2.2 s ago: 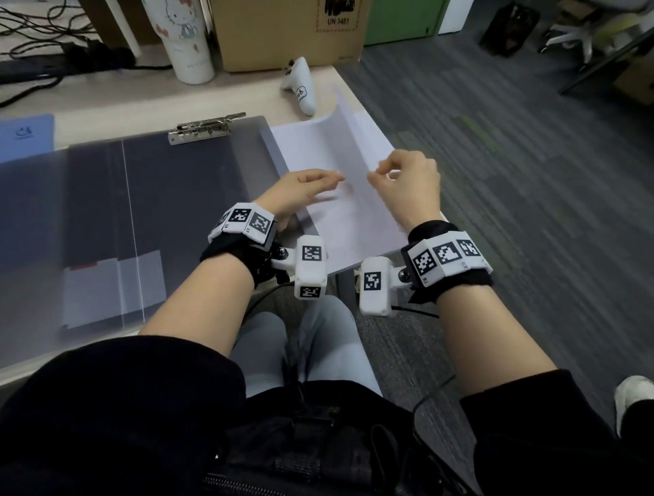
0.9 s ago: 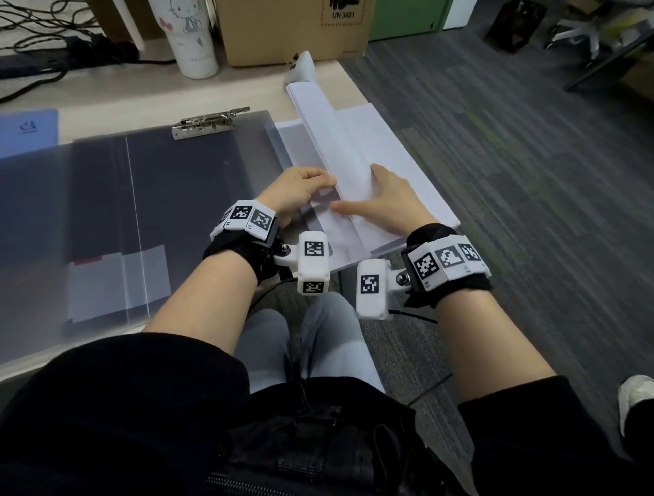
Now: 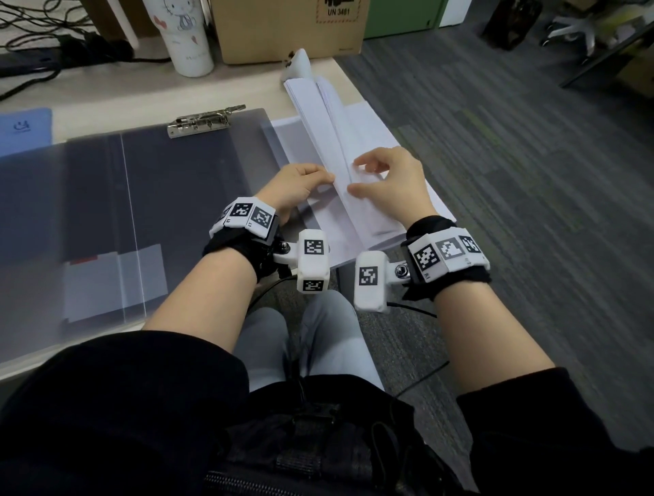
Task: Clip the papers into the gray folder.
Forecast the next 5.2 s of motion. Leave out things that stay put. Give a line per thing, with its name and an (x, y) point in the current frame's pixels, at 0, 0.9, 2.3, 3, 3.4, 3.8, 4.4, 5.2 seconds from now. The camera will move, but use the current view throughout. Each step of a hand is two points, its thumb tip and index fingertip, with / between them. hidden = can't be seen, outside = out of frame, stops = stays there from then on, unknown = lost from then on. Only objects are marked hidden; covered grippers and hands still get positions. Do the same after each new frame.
bunch of white paper sheets: (329, 159) (332, 160) (249, 50) (193, 95) (187, 103) (223, 205) (219, 197) (217, 197)
left hand: (333, 180)/(336, 186) (337, 174)/(333, 187) (157, 59)/(148, 40) (61, 114)/(95, 106) (81, 118)/(84, 136) (146, 212)/(145, 206) (144, 207)/(142, 198) (134, 197)/(137, 186)
right hand: (349, 185)/(354, 165) (356, 177)/(362, 151) (327, 94)/(325, 67) (240, 145)/(247, 136) (243, 112)/(253, 104) (294, 183)/(291, 164) (294, 176)/(291, 157) (288, 174)/(290, 166)

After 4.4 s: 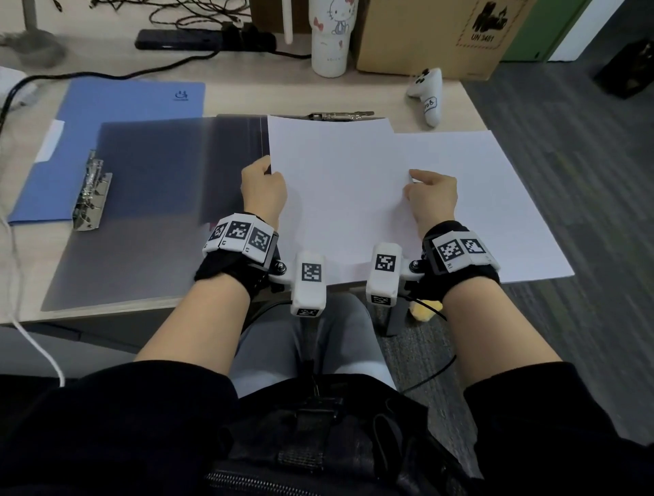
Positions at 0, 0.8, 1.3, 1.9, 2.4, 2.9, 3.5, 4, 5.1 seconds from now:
bunch of white paper sheets: (339, 194) (336, 194) (334, 193) (337, 200) (337, 207) (344, 219) (341, 223) (340, 226) (340, 190)
left hand: (273, 188)/(280, 182) (269, 179)/(277, 170) (285, 158)/(283, 145) (319, 166)/(301, 138) (306, 132)/(306, 126) (330, 81)/(328, 86) (303, 113)/(301, 108) (297, 117)/(299, 114) (368, 198)/(365, 191)
right hand: (413, 191)/(411, 171) (406, 187)/(406, 180) (377, 165)/(388, 155) (329, 152)/(365, 128) (327, 149)/(345, 109) (326, 149)/(338, 111) (326, 150)/(338, 111) (326, 151)/(338, 112) (376, 195)/(383, 173)

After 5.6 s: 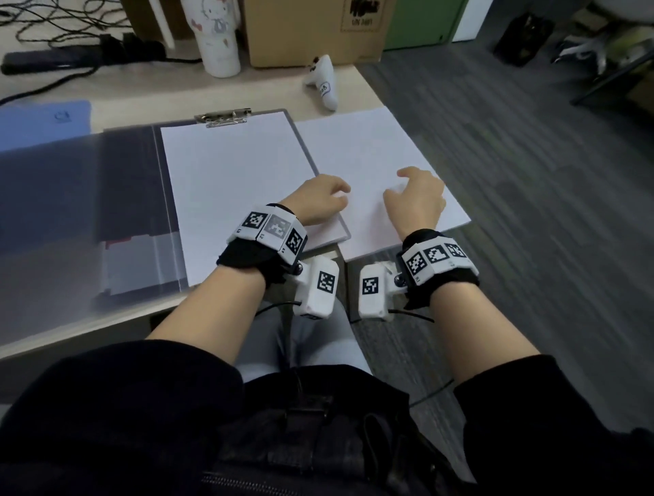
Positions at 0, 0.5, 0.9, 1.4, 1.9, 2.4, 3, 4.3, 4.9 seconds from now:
bunch of white paper sheets: (373, 169) (373, 169) (367, 164) (357, 159) (360, 165) (364, 150) (359, 88) (188, 94) (83, 158)
left hand: (344, 199)/(346, 191) (362, 198)/(360, 188) (366, 165)/(369, 177) (367, 178)/(368, 184) (362, 182)/(362, 185) (363, 156)/(369, 177) (311, 144)/(307, 147) (74, 166)/(100, 167) outside
right hand: (394, 189)/(402, 171) (401, 196)/(438, 172) (394, 168)/(396, 165) (363, 181)/(376, 162) (415, 164)/(422, 142) (391, 175)/(398, 166) (454, 92)/(452, 51) (219, 169)/(222, 156) (145, 181)/(137, 170)

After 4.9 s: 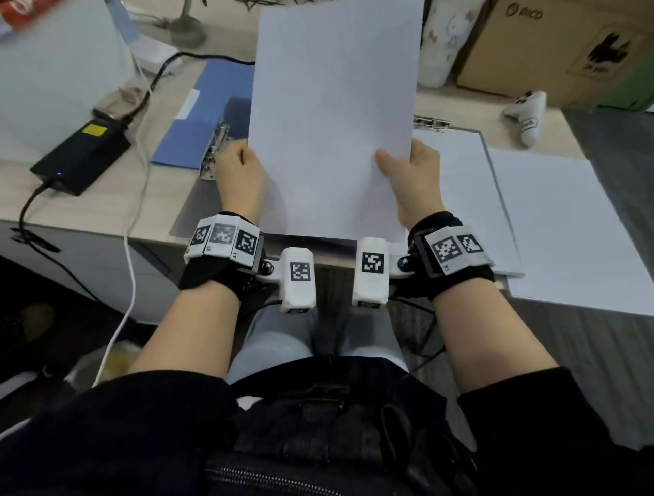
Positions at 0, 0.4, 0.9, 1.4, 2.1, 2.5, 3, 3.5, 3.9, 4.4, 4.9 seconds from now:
gray clip folder: (332, 245) (332, 245) (332, 245) (332, 245) (332, 245) (332, 245) (332, 245) (332, 245) (332, 245) (332, 245) (345, 150)
bunch of white paper sheets: (332, 123) (284, 167) (279, 170) (276, 171) (272, 165) (284, 166) (286, 165) (284, 169) (286, 171) (285, 169) (279, 170)
left hand: (246, 161)/(250, 164) (200, 181)/(211, 180) (203, 179)/(204, 173) (202, 183)/(202, 178) (211, 190)/(197, 183) (213, 186)/(196, 170) (216, 134)/(223, 123) (202, 132)/(209, 139) (213, 166)/(204, 158) (219, 172)/(204, 163) (205, 171)/(197, 180)
right hand: (376, 157)/(376, 146) (340, 186)/(334, 157) (334, 187)/(335, 163) (332, 187)/(326, 169) (248, 178)/(264, 143) (219, 196)/(236, 133) (215, 197)/(238, 130) (214, 197)/(238, 129) (216, 197)/(238, 130) (218, 197)/(238, 129) (234, 199)/(257, 138)

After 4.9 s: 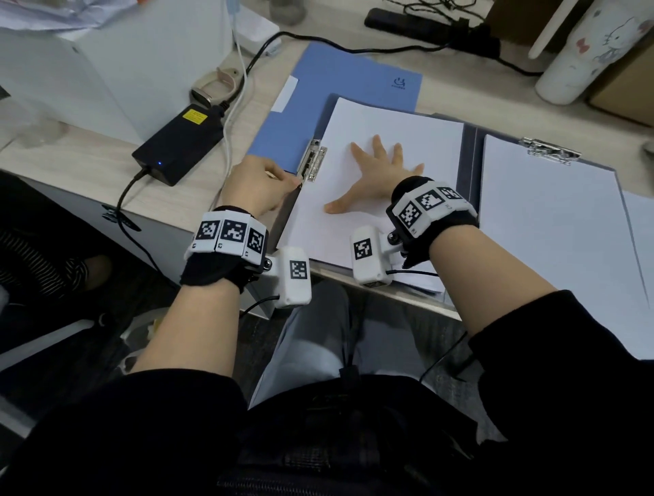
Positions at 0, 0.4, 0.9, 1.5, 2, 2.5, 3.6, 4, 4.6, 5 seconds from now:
gray clip folder: (470, 184) (478, 194) (460, 211) (650, 202) (574, 234) (559, 237) (440, 151) (371, 116) (343, 110) (342, 111)
bunch of white paper sheets: (376, 186) (378, 181) (457, 158) hidden hidden hidden hidden hidden hidden hidden
left hand: (299, 178)/(289, 187) (308, 177)/(298, 183) (410, 105)/(427, 78) (632, 219)/(647, 206) (617, 262)/(609, 256) (505, 235)/(464, 217) (361, 150)/(355, 138) (295, 116)/(293, 115) (286, 112)/(284, 105) (294, 124)/(287, 125)
right hand: (325, 214)/(355, 145) (346, 225)/(384, 158) (425, 175)/(435, 129) outside outside (617, 284)/outside (491, 186)/(499, 187) (417, 141)/(421, 136) (385, 139)/(389, 132) (393, 146)/(406, 143)

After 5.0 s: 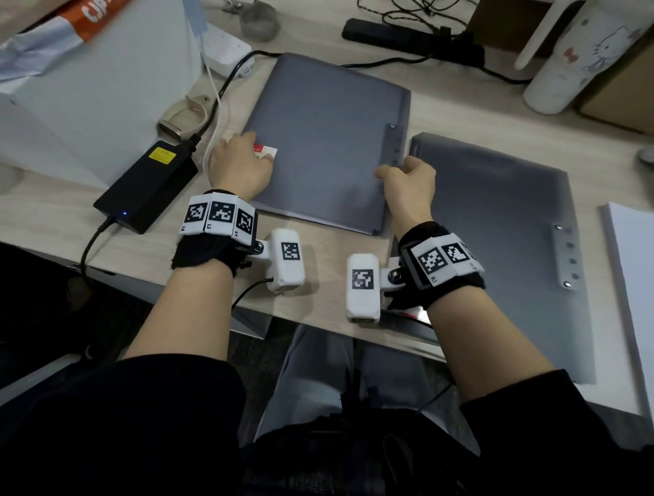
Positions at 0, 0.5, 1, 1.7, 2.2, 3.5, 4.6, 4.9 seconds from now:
gray clip folder: (496, 245) (496, 245) (496, 245) (538, 270) (559, 261) (448, 242) (445, 229) (445, 229)
left hand: (271, 157)/(265, 155) (351, 175)/(354, 156) (452, 255)/(446, 225) (495, 279)/(490, 253) (496, 264)/(489, 239) (239, 220)/(250, 225) (247, 167)/(244, 202) (256, 151)/(271, 158)
right hand: (378, 175)/(392, 175) (438, 178)/(429, 177) (565, 272)/(558, 260) outside outside (327, 207)/(352, 173) (314, 229)/(369, 176) (314, 229)/(370, 176)

